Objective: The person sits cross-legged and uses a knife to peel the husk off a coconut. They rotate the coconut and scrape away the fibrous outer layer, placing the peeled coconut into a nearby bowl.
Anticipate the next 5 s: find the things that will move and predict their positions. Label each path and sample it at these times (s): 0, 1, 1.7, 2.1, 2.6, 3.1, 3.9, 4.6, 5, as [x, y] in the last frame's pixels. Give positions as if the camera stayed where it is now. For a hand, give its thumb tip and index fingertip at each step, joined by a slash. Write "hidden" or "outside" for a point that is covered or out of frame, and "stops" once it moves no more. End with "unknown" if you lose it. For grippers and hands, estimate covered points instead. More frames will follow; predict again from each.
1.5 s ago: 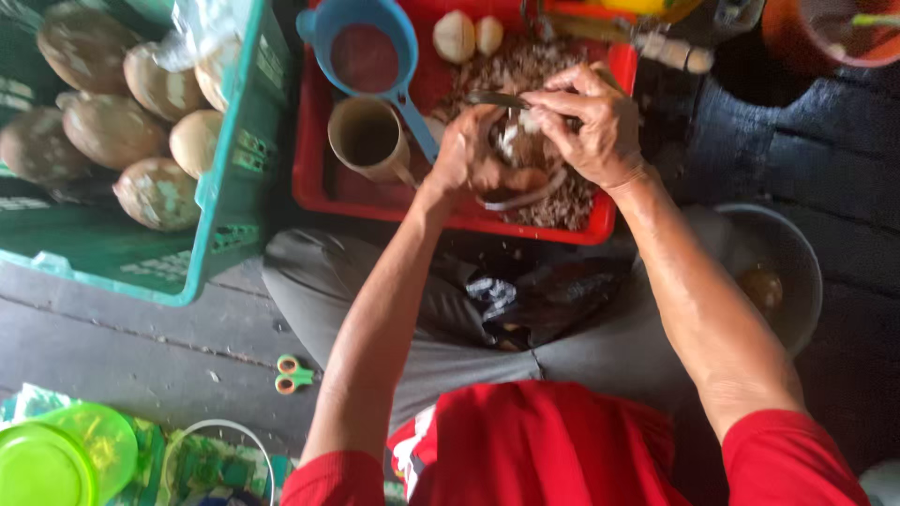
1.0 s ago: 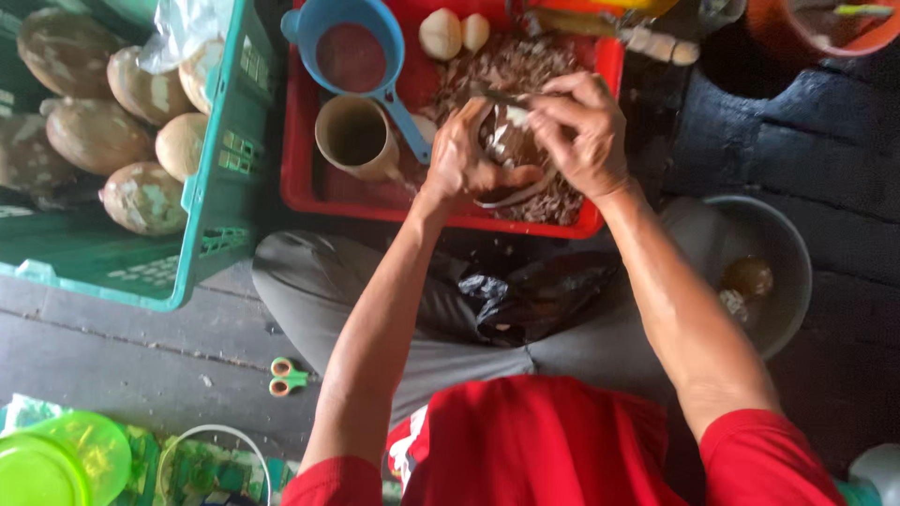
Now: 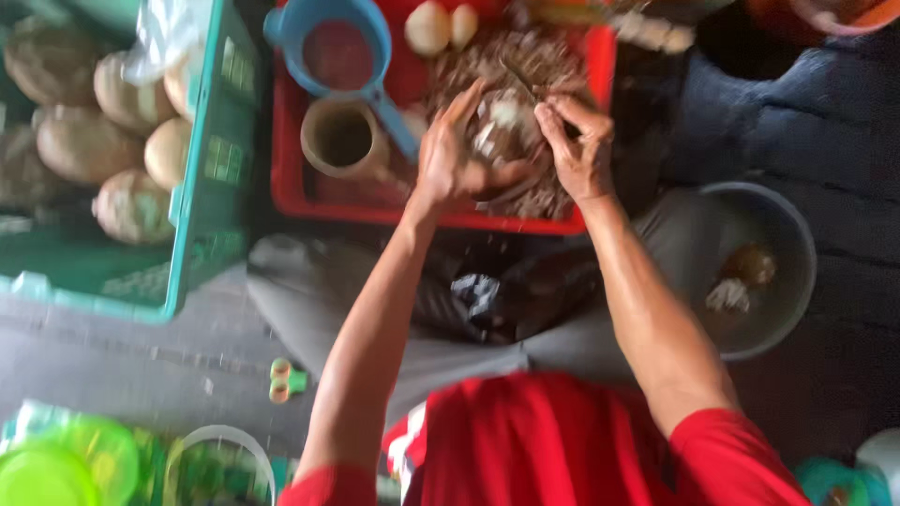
partly peeled brown coconut: [505, 131] [506, 154] [514, 136] [494, 161] [484, 165] [496, 156] [502, 164] [493, 158] [501, 154]
small peeling knife: [526, 84] [540, 109] [525, 82] [491, 123] [493, 132] [522, 128] [535, 111] [519, 136] [504, 115]
left hand: [525, 178]/[477, 93] [523, 192]/[479, 106] [526, 194]/[489, 103] [525, 193]/[490, 107] [524, 194]/[493, 113] [525, 197]/[481, 116] [515, 204]/[487, 109] [520, 183]/[453, 106] [526, 185]/[470, 121]
right hand: [541, 130]/[543, 138] [530, 120]/[528, 118] [522, 120]/[526, 129] [521, 121]/[523, 130] [512, 134]/[511, 136] [534, 151]/[535, 142] [560, 128]/[555, 128] [545, 150]/[541, 147] [516, 136]/[515, 134]

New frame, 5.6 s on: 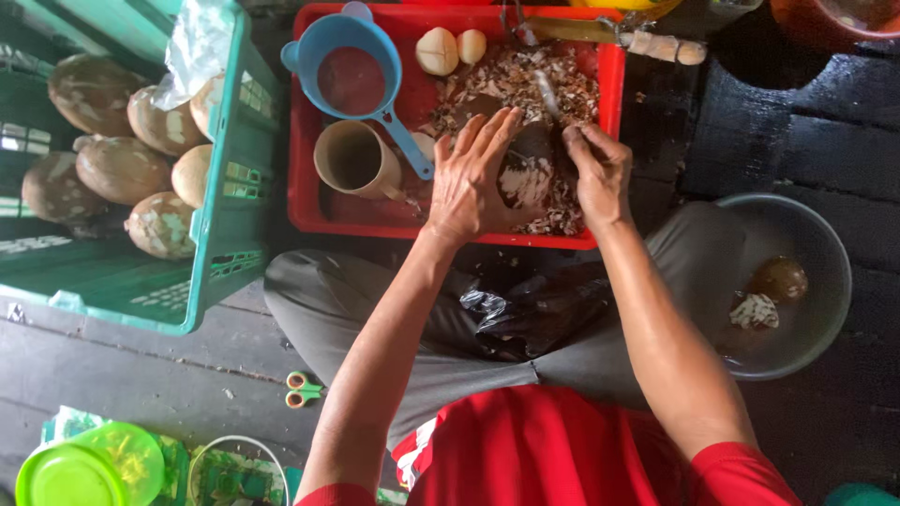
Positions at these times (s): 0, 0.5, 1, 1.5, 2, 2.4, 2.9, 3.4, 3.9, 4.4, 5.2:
partly peeled brown coconut: [519, 169] [509, 160] [514, 164] [520, 151] [526, 147] [513, 153] [508, 154] [497, 154] [510, 152] [522, 158] [511, 168]
small peeling knife: [551, 104] [498, 109] [501, 109] [533, 97] [543, 96] [519, 109] [547, 93] [508, 117] [523, 111] [519, 102] [521, 126]
left hand: [538, 214]/[514, 102] [536, 193]/[492, 110] [534, 181]/[499, 117] [537, 186]/[495, 106] [543, 182]/[502, 101] [538, 180]/[497, 107] [532, 185]/[479, 103] [525, 179]/[493, 116] [536, 187]/[490, 96] [539, 191]/[500, 102] [533, 197]/[493, 105]
right hand: [569, 134]/[562, 132] [520, 128]/[525, 132] [512, 136]/[514, 138] [536, 120]/[534, 117] [535, 108]/[530, 103] [530, 132]/[531, 131] [556, 134]/[545, 134] [524, 149]/[527, 139] [528, 136]/[528, 125] [523, 134]/[521, 138] [526, 127]/[525, 124]

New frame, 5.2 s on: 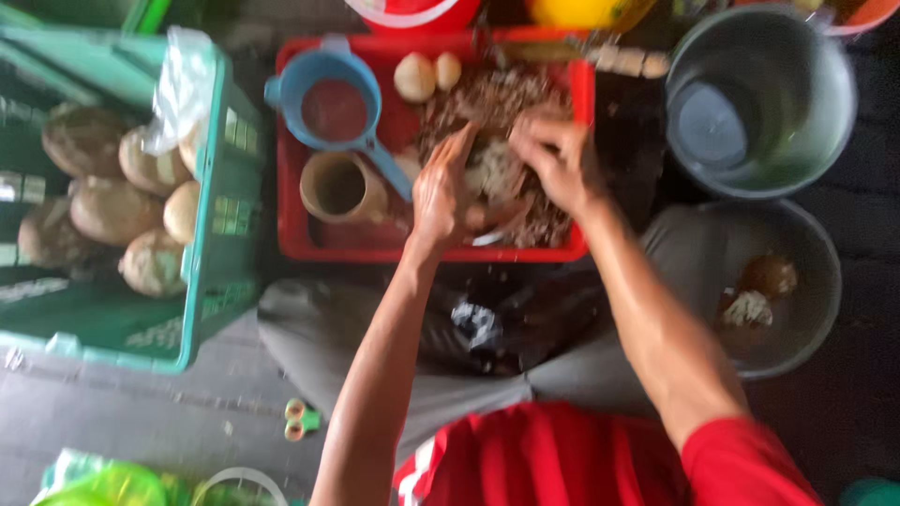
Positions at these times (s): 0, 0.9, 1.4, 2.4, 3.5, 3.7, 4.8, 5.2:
small peeling knife: [501, 129] [547, 97] [520, 106] [489, 118] [501, 103] [506, 107] [539, 97] [540, 131]
left hand: [517, 199]/[471, 112] [506, 206]/[496, 108] [512, 217]/[497, 114] [511, 180]/[480, 109] [511, 177]/[481, 109] [508, 182]/[474, 109] [515, 222]/[512, 113] [489, 211]/[410, 178]
right hand: [506, 131]/[505, 128] [555, 138]/[548, 138] [540, 143]/[534, 133] [517, 135]/[513, 131] [532, 139]/[526, 118] [531, 128]/[524, 121] [546, 140]/[539, 136] [528, 175]/[530, 165]

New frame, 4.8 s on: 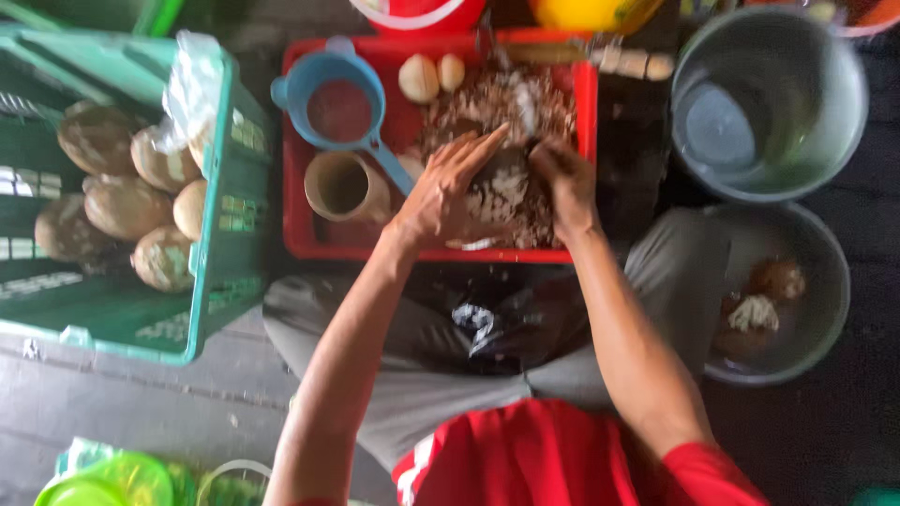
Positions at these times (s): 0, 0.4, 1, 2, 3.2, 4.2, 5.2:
partly peeled brown coconut: [494, 188] [473, 193] [457, 174] [460, 168] [466, 180] [464, 172] [473, 183]
small peeling knife: [527, 115] [530, 148] [515, 183] [466, 143] [504, 127] [447, 150] [488, 152]
left hand: [504, 235]/[497, 131] [479, 224]/[405, 193] [486, 205]/[409, 140] [502, 207]/[440, 144] [497, 205]/[436, 131] [495, 197]/[449, 125] [510, 207]/[458, 148]
right hand: [535, 156]/[529, 151] [518, 189]/[522, 179] [505, 213]/[509, 211] [477, 170]/[481, 165] [517, 143]/[512, 137] [468, 158]/[469, 149] [498, 162]/[497, 156]

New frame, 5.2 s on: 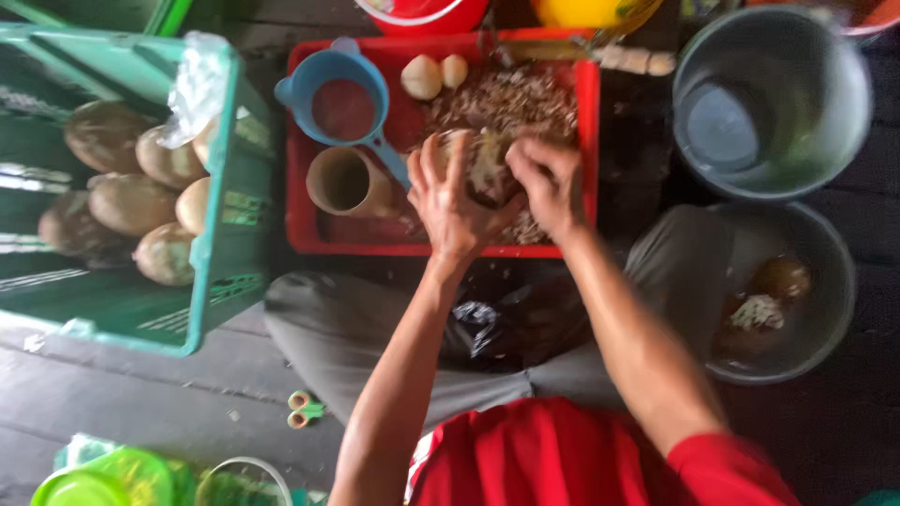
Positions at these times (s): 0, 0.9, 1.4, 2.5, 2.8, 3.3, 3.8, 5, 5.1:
partly peeled brown coconut: [484, 167] [497, 147] [500, 151] [486, 173] [493, 160] [502, 157] [491, 162] [487, 159] [482, 161]
small peeling knife: [501, 135] [503, 100] [517, 115] [505, 126] [507, 116] [518, 116] [544, 143] [536, 97] [529, 99]
left hand: [521, 193]/[469, 129] [525, 196]/[474, 121] [525, 193]/[471, 120] [518, 202]/[479, 117] [516, 202]/[483, 120] [524, 207]/[491, 119] [523, 198]/[474, 121] [502, 171]/[456, 145] [501, 179]/[442, 130]
right hand: [511, 146]/[510, 139] [509, 138]/[509, 136] [521, 143]/[520, 134] [525, 138]/[525, 148] [516, 142]/[511, 141] [526, 140]/[522, 132] [552, 167]/[542, 168] [529, 139]/[532, 129] [529, 138]/[529, 128]

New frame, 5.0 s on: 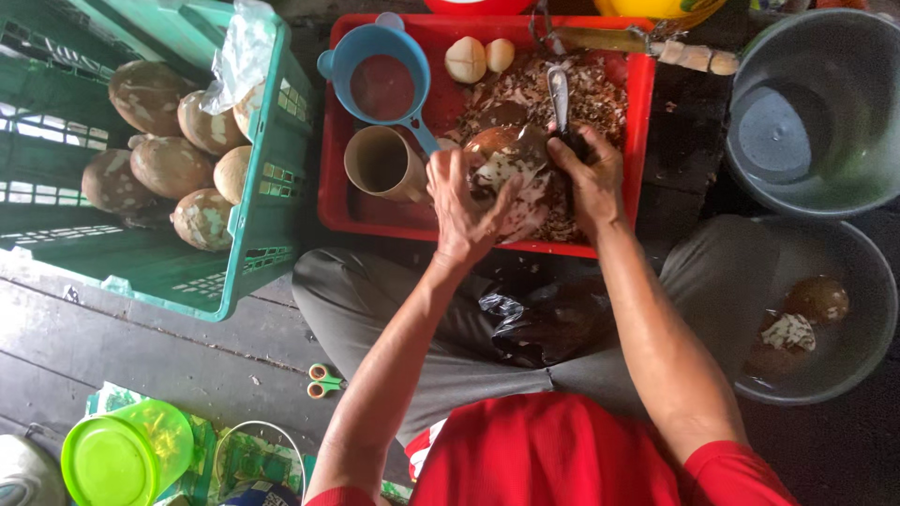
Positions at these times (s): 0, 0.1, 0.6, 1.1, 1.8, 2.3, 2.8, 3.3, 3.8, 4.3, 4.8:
small peeling knife: [561, 107] [554, 108] [472, 151] [476, 136] [490, 129] [542, 118] [530, 129] [470, 156] [478, 144] [498, 121] [510, 120]
left hand: [522, 179]/[478, 150] [521, 187]/[465, 135] [534, 188]/[484, 127] [528, 186]/[485, 130] [531, 185]/[488, 131] [534, 186]/[497, 120] [515, 206]/[513, 117] [532, 181]/[524, 108] [527, 176]/[522, 124] [526, 180]/[513, 111] [525, 173]/[516, 131]
right hand: [552, 148]/[555, 138] [551, 148]/[552, 137] [506, 153]/[508, 143] [509, 163]/[505, 152] [511, 141]/[510, 135] [564, 146]/[560, 146] [551, 145]/[546, 145] [512, 158]/[511, 149] [519, 153]/[516, 144] [528, 157]/[529, 153] [526, 157]/[523, 151]

